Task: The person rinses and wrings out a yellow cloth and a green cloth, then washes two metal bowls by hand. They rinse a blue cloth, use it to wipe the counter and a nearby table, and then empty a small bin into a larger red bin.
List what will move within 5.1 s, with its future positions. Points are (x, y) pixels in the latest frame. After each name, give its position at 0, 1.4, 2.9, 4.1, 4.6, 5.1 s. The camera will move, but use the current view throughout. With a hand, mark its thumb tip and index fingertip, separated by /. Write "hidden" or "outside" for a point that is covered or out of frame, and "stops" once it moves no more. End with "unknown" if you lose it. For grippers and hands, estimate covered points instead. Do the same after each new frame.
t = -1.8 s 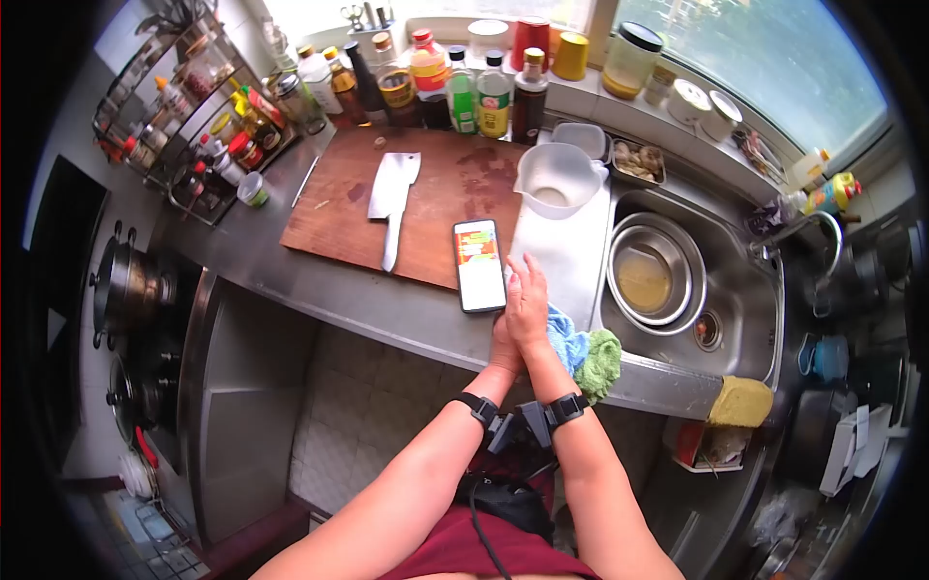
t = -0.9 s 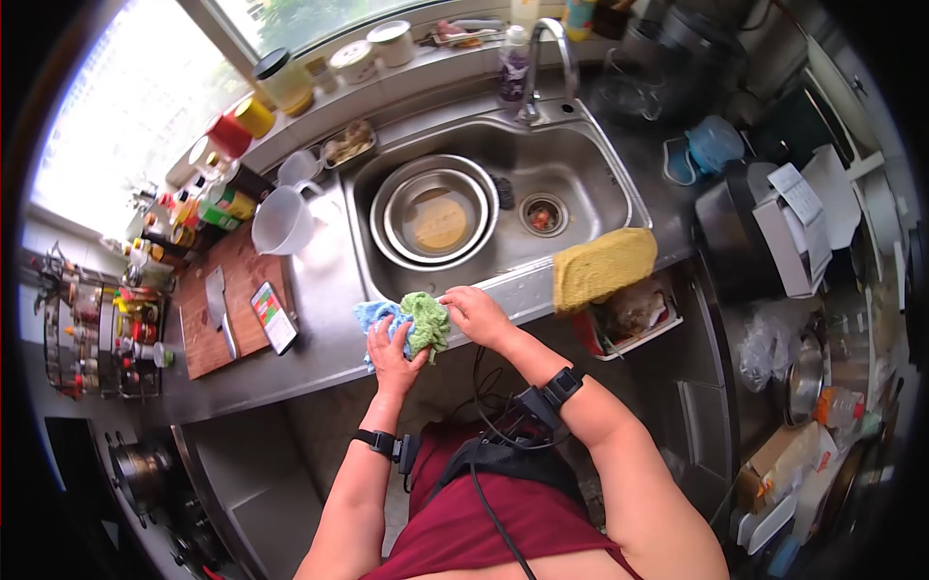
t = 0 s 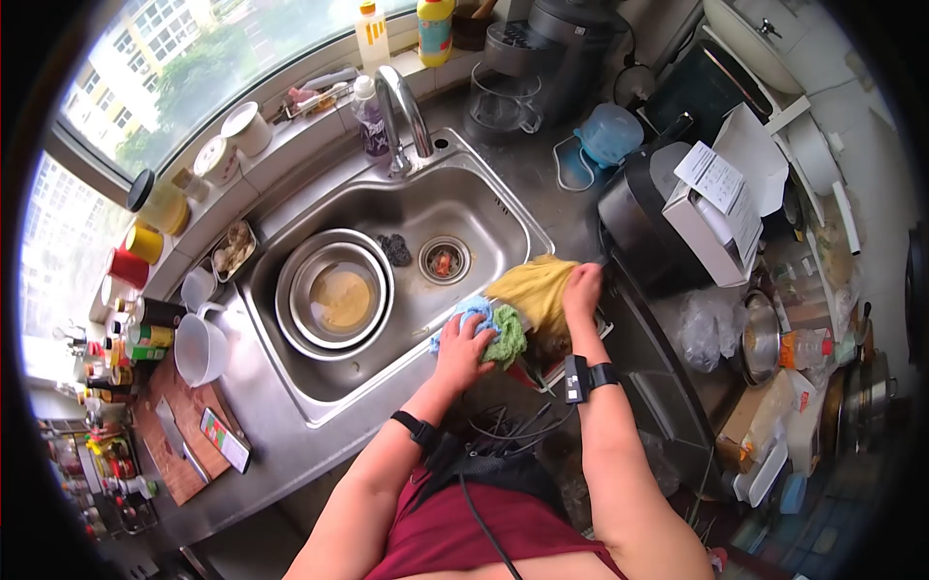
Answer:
yellow cloth: (537, 290) (447, 129) (301, 204) (426, 204) (438, 213) (396, 203)
green cloth: (504, 333) (556, 292) (330, 278) (393, 245) (441, 294) (453, 286)
blue cloth: (464, 319) (516, 254) (302, 282) (362, 245) (414, 286) (413, 295)
left hand: (489, 365)/(493, 333) (558, 289)/(565, 250) (329, 291)/(308, 279) (385, 260)/(366, 242) (437, 298)/(422, 283) (397, 244)/(403, 243)
right hand: (576, 268)/(581, 269) (416, 128)/(425, 108) (317, 199)/(309, 196) (437, 174)/(429, 174) (429, 181)/(429, 181) (387, 185)/(389, 163)

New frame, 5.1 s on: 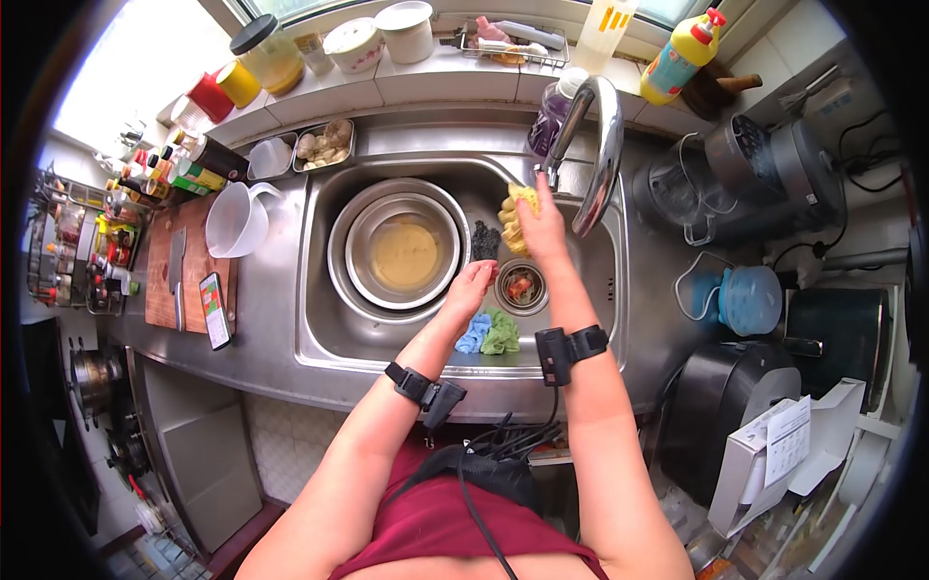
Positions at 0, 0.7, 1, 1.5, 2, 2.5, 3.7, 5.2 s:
yellow cloth: (517, 217) (541, 266) (536, 259) (533, 267) (529, 267) (535, 271) (539, 271) (523, 274)
left hand: (488, 263)/(495, 262) (544, 258)/(540, 244) (524, 248)/(527, 245) (528, 257)/(540, 257) (533, 272)/(539, 268) (526, 260)/(532, 256) (519, 272)/(518, 264) (509, 263)/(528, 266)
right hand: (519, 199)/(537, 174) (554, 252)/(556, 246) (531, 254)/(534, 250) (545, 246)/(551, 243) (550, 264)/(536, 271) (540, 283)/(539, 258) (560, 280)/(547, 265) (524, 263)/(531, 265)

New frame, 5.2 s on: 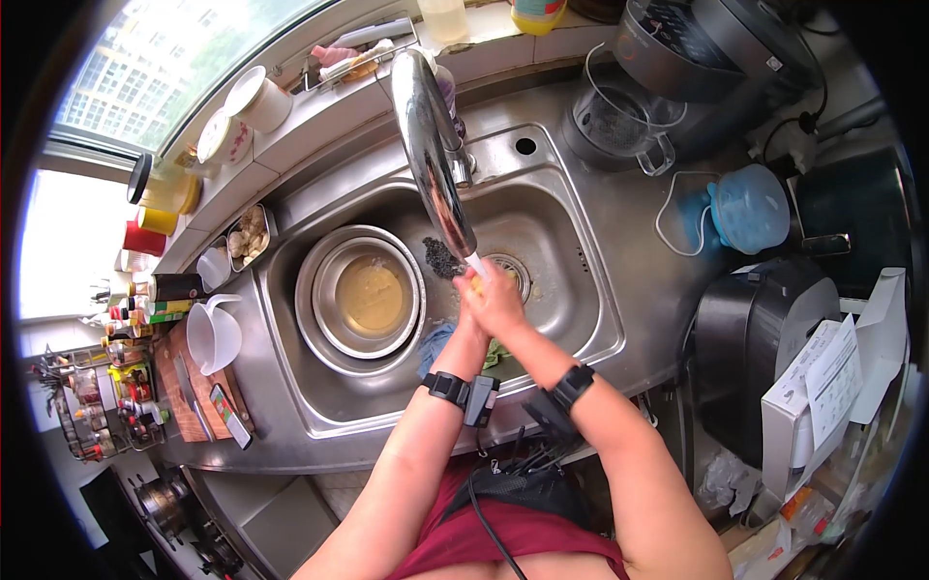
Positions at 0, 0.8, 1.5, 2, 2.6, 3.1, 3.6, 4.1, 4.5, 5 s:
yellow cloth: (478, 283) (483, 278) (501, 290) (496, 281) (498, 276) (503, 271) (509, 274) (492, 304) (474, 335) (362, 415)
left hand: (466, 273)/(488, 266) (457, 257)/(495, 265) (498, 283)/(509, 279) (493, 279)/(499, 271) (490, 276)/(505, 266) (493, 268)/(506, 257) (523, 310)/(519, 300) (521, 326)/(511, 322) (451, 332)/(478, 331) (352, 416)/(343, 388)
right hand: (463, 278)/(474, 275) (494, 316)/(477, 311) (504, 245)/(488, 249) (477, 210)/(477, 199) (443, 194)/(445, 163) (534, 239)/(501, 239) (496, 267)/(504, 276) (509, 289)/(520, 297) (498, 294)/(486, 287) (404, 393)/(406, 384)

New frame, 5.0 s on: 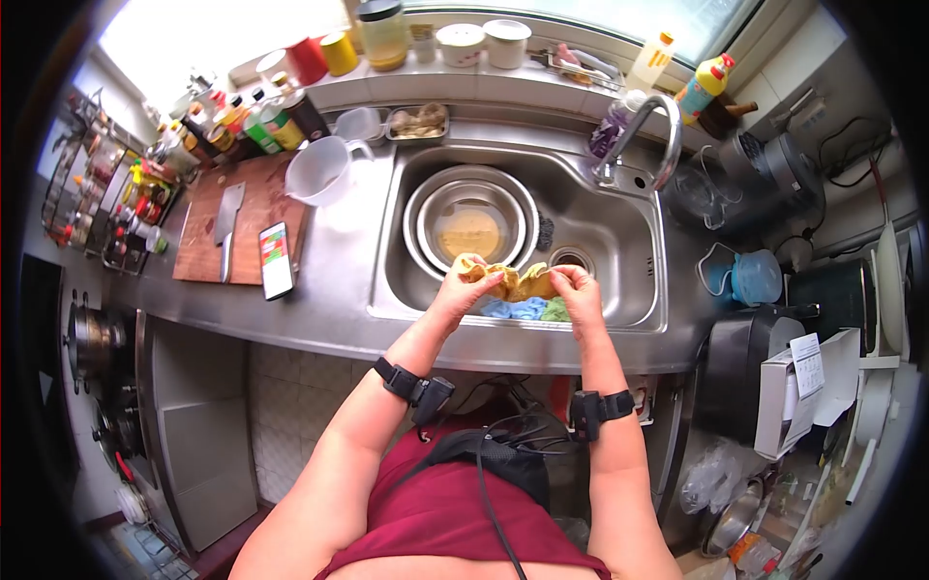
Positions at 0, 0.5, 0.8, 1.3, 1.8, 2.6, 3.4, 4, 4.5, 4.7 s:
yellow cloth: (505, 278) (437, 310) (430, 296) (429, 328) (412, 358) (415, 329) (411, 333) (428, 335) (439, 317) (439, 317)
left hand: (498, 274)/(487, 256) (432, 304)/(423, 295) (399, 272)/(401, 257) (378, 348)/(384, 349) (386, 290)/(418, 310) (420, 358)/(410, 323) (406, 333)/(405, 306) (415, 330)/(414, 303) (484, 286)/(477, 267) (466, 275)/(444, 262)
right hand: (552, 273)/(552, 269) (452, 317)/(450, 305) (486, 287)/(474, 274) (482, 361)/(472, 351) (470, 297)/(437, 298) (430, 344)/(431, 316) (416, 323)/(421, 308) (445, 309)/(449, 296) (521, 265)/(521, 261) (527, 259)/(529, 258)

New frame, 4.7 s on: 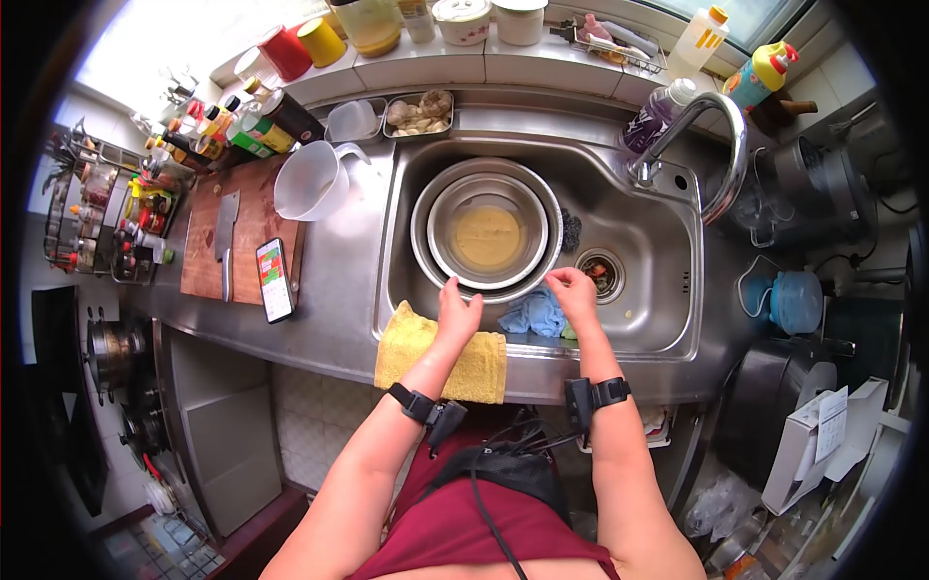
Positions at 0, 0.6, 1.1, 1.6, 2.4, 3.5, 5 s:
green cloth: (569, 329) (569, 329) (569, 329) (569, 329) (571, 324) hidden (619, 256)
steel wool scourer: (569, 231) (568, 225) (579, 185) outside hidden outside outside
left hand: (478, 295)/(454, 278) (529, 297)/(521, 284) (557, 227)/(551, 218) (517, 52)/(505, 45) (568, 268)/(568, 266) (627, 204)/(636, 204) (620, 255)/(627, 259)
right hand: (548, 278)/(550, 275) (567, 244)/(570, 218) (581, 193)/(588, 185) outside (567, 337)/(558, 314) (625, 189)/(637, 168) (641, 246)/(625, 256)

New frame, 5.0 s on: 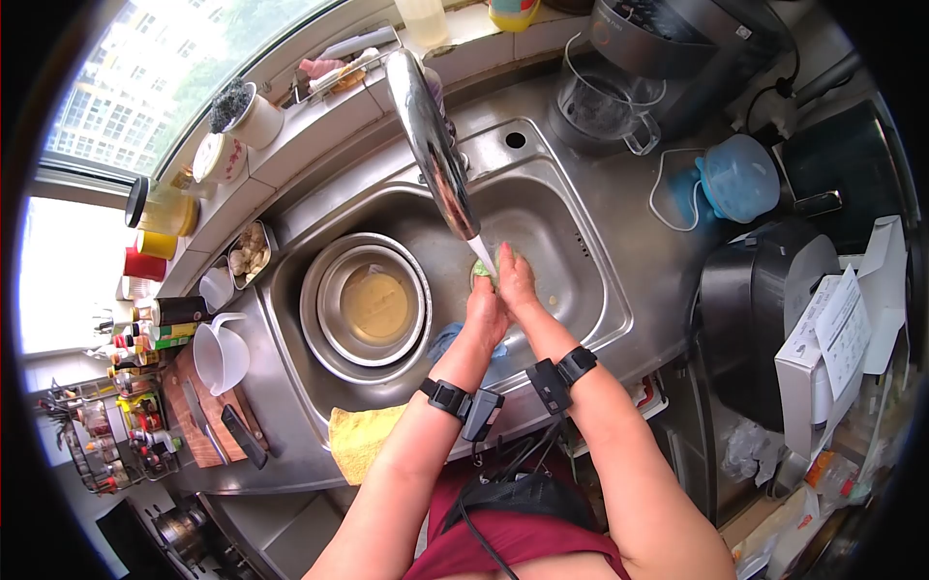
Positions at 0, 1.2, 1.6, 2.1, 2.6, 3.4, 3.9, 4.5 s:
green cloth: (482, 270) (498, 278) (498, 272) (501, 269) (498, 285) (488, 267) (490, 285) (482, 283)
left hand: (482, 268)/(500, 262) (466, 269)/(473, 262) (469, 295)/(460, 285) (490, 292)/(498, 279) (473, 258)/(487, 256) (455, 257)/(490, 252) (458, 257)/(485, 259) (464, 258)/(485, 263)
right hand: (500, 244)/(499, 257) (521, 269)/(522, 255) (540, 264)/(525, 243) (489, 265)/(483, 256) (486, 260)/(494, 260) (459, 269)/(468, 255) (492, 257)/(499, 253) (483, 260)/(490, 270)

